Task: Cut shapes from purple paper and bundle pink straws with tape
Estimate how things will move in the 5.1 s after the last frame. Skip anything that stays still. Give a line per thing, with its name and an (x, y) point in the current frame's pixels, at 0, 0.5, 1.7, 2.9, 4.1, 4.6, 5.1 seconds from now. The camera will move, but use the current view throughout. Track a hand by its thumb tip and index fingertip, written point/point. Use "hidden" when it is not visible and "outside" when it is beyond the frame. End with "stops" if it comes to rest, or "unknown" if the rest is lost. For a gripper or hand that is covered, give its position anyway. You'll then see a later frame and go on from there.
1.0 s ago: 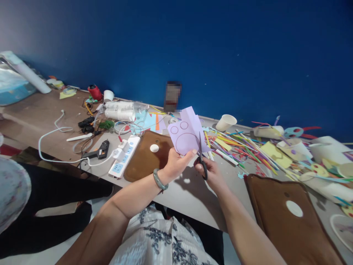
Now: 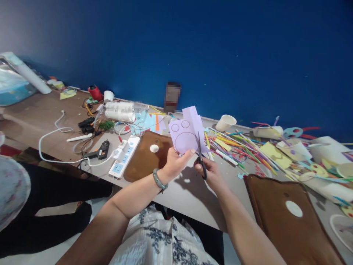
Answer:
left hand: (197, 148)/(192, 155) (196, 148)/(192, 153) (195, 147)/(192, 153) (191, 153)/(191, 158) (188, 150)/(192, 158) (194, 148)/(195, 156) (201, 151)/(197, 159)

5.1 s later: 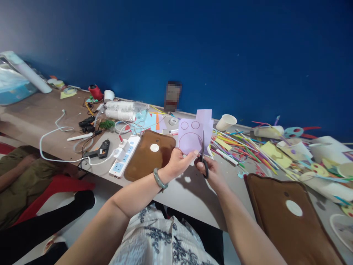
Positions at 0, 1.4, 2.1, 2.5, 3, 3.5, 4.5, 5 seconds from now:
left hand: (201, 150)/(197, 159) (198, 150)/(196, 158) (196, 150)/(196, 156) (197, 149)/(195, 155) (195, 149)/(195, 154) (198, 147)/(189, 157) stops

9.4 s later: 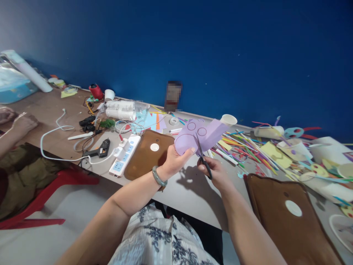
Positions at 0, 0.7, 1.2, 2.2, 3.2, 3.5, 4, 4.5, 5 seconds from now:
purple paper with drawn circles: (196, 136) (197, 138) (198, 138) (207, 134) (202, 137) stops
left hand: (195, 148)/(192, 151) (198, 149)/(194, 152) (197, 149)/(193, 151) (209, 143)/(202, 144) (200, 141)/(194, 145) stops
right hand: (195, 166)/(203, 169) (196, 164)/(202, 169) (196, 165)/(203, 169) (198, 158)/(205, 165) stops

